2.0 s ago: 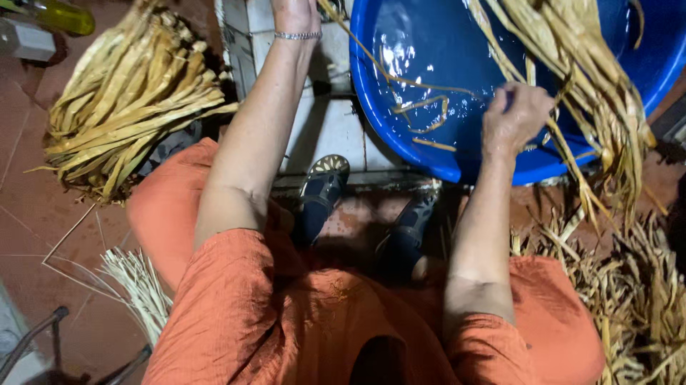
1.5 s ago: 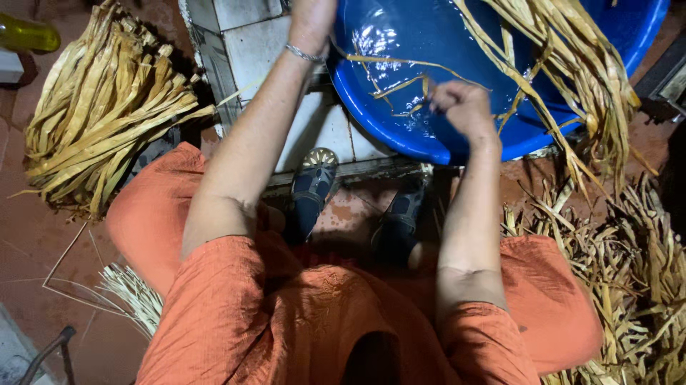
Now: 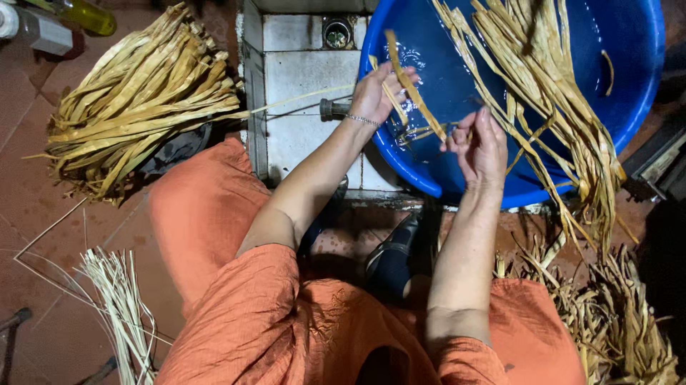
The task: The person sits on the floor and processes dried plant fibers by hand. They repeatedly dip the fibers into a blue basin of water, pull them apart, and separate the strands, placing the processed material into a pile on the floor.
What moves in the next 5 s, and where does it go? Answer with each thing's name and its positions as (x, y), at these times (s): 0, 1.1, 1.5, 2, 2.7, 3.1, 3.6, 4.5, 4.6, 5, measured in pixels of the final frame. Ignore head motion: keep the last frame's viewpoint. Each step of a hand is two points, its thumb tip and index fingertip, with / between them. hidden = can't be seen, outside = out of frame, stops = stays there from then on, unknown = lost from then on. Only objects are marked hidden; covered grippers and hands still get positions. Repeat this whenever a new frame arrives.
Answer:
handful of wet fiber strips: (394, 104) (397, 85) (351, 104) (317, 74) (313, 53) (383, 83) (383, 95) (404, 79) (406, 79) (400, 100)
left hand: (387, 60)/(403, 63) (405, 80)/(415, 88) (343, 46)/(347, 45) outside outside (388, 19)/(389, 29) (405, 75)/(406, 74) (427, 67)/(433, 60) (430, 71)/(434, 67) (407, 64)/(410, 68)
right hand: (491, 110)/(466, 125) (401, 105)/(400, 98) (361, 128)/(367, 138) (356, 136)/(365, 147) (431, 142)/(435, 146) (466, 86)/(480, 62) (436, 97)/(436, 104) (434, 93)/(435, 79) (425, 86)/(420, 82) (401, 91)/(401, 95)

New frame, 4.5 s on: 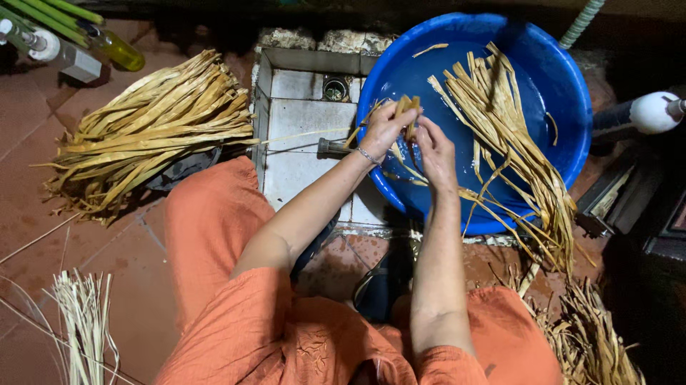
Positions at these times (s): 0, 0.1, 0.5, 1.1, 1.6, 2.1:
handful of wet fiber strips: (394, 118) (396, 118) (391, 133) (357, 133) (338, 118) (338, 119)
left hand: (413, 109)/(418, 105) (416, 112)/(418, 110) (398, 107)/(400, 109) (348, 82)/(352, 87) (275, 32)/(284, 38) (292, 36)/(302, 46)
right hand: (419, 129)/(419, 120) (412, 124)/(407, 122) (393, 126)/(392, 130) (362, 145)/(365, 151) (366, 166)/(373, 178) (416, 168)/(420, 164)

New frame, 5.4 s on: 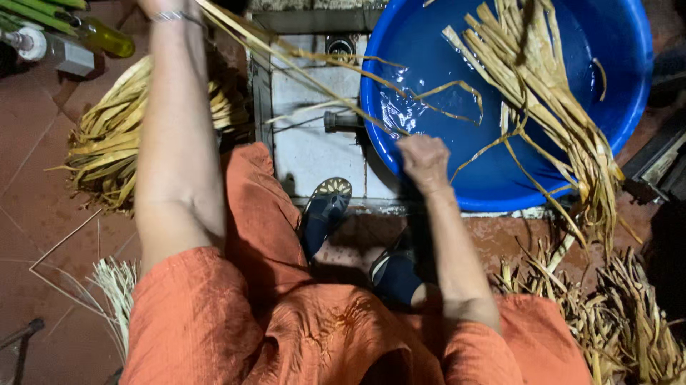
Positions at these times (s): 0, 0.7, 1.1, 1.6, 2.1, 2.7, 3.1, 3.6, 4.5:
handful of wet fiber strips: (287, 59) (254, 72) (338, 86) (339, 83) (304, 55) (294, 41) (319, 52) (316, 60) (365, 55)
right hand: (403, 144)/(405, 146) (443, 96)/(439, 82) (413, 71)/(426, 56) (379, 73)/(376, 75) (385, 101)/(381, 107) (478, 110)/(480, 110) (484, 108)/(501, 96) (452, 115)/(463, 113) (397, 66)/(391, 62)

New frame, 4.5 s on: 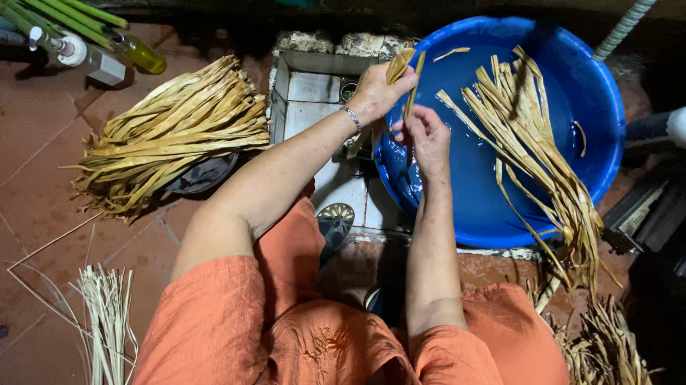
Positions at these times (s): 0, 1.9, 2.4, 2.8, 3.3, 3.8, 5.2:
handful of wet fiber strips: (384, 102) (285, 75) (359, 94) (362, 110) (401, 104) (385, 110) (311, 93)
left hand: (416, 77)/(409, 76) (250, 4)/(256, 17) (364, 41)/(367, 51) (385, 74)/(389, 83) (422, 92)/(421, 95) (396, 59)/(402, 69) unknown
right hand: (411, 114)/(405, 110) (426, 177)/(425, 182) (451, 129)/(456, 101) (425, 136)/(426, 139) (421, 107)/(418, 106) (391, 104)/(394, 112) (453, 155)/(456, 149)

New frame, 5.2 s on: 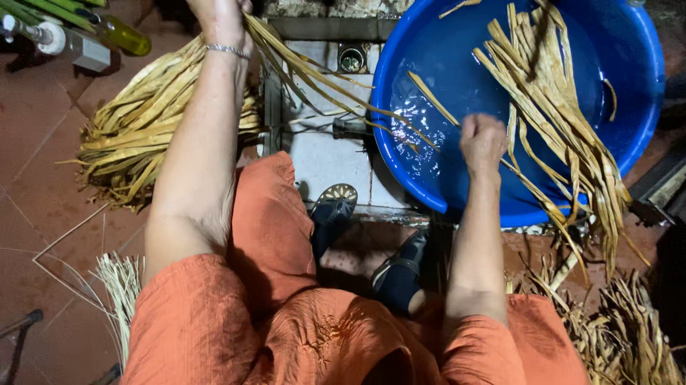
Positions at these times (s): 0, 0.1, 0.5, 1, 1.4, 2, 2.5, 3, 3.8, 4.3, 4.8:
handful of wet fiber strips: (294, 64) (289, 63) (314, 70) (375, 72) (393, 66) (406, 55) (408, 65) (419, 86) (430, 95) (401, 59) (368, 42)
wide tan fiber strip: (504, 163) (504, 163) (492, 176) (434, 90) (458, 97) (440, 87) (451, 85) (469, 85) (465, 95) (471, 70) (453, 76)
right hand: (460, 123)/(462, 116) (459, 101)/(464, 88) (429, 128)/(431, 128) (452, 101)/(445, 106) (483, 103)/(483, 101) (461, 100)/(468, 107) (478, 86)/(477, 90) (488, 81)/(492, 86) (475, 86)/(480, 98) (496, 94)/(504, 70) (499, 101)/(498, 107)

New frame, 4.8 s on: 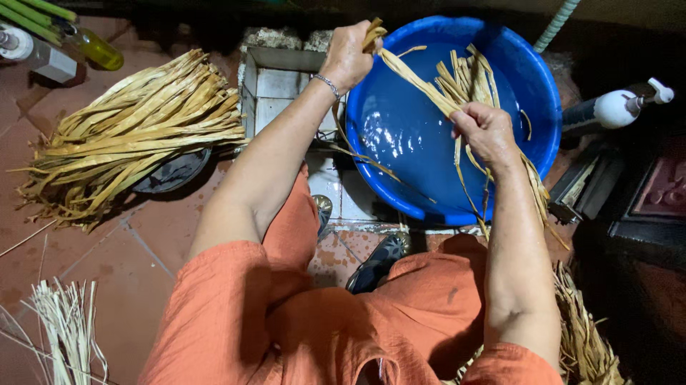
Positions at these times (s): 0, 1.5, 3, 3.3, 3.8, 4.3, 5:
handful of wet fiber strips: (354, 70) (387, 84) (406, 117) (410, 119) (398, 105) (381, 103) (397, 83)
wide tan fiber strip: (429, 91) (436, 92) (450, 111) (447, 115) (447, 104) (471, 84) (419, 107)
left hand: (378, 37)/(375, 34) (417, 73)/(421, 61) (448, 115)/(450, 102) (448, 120)/(444, 113) (432, 99)/(448, 83) (411, 51)/(407, 68) (411, 33)/(421, 30)
right hand: (454, 117)/(452, 122) (446, 111)/(447, 107) (459, 109)/(459, 108) (454, 112)/(453, 112) (463, 109)/(461, 105) (477, 104)/(469, 98) (434, 122)/(438, 106)

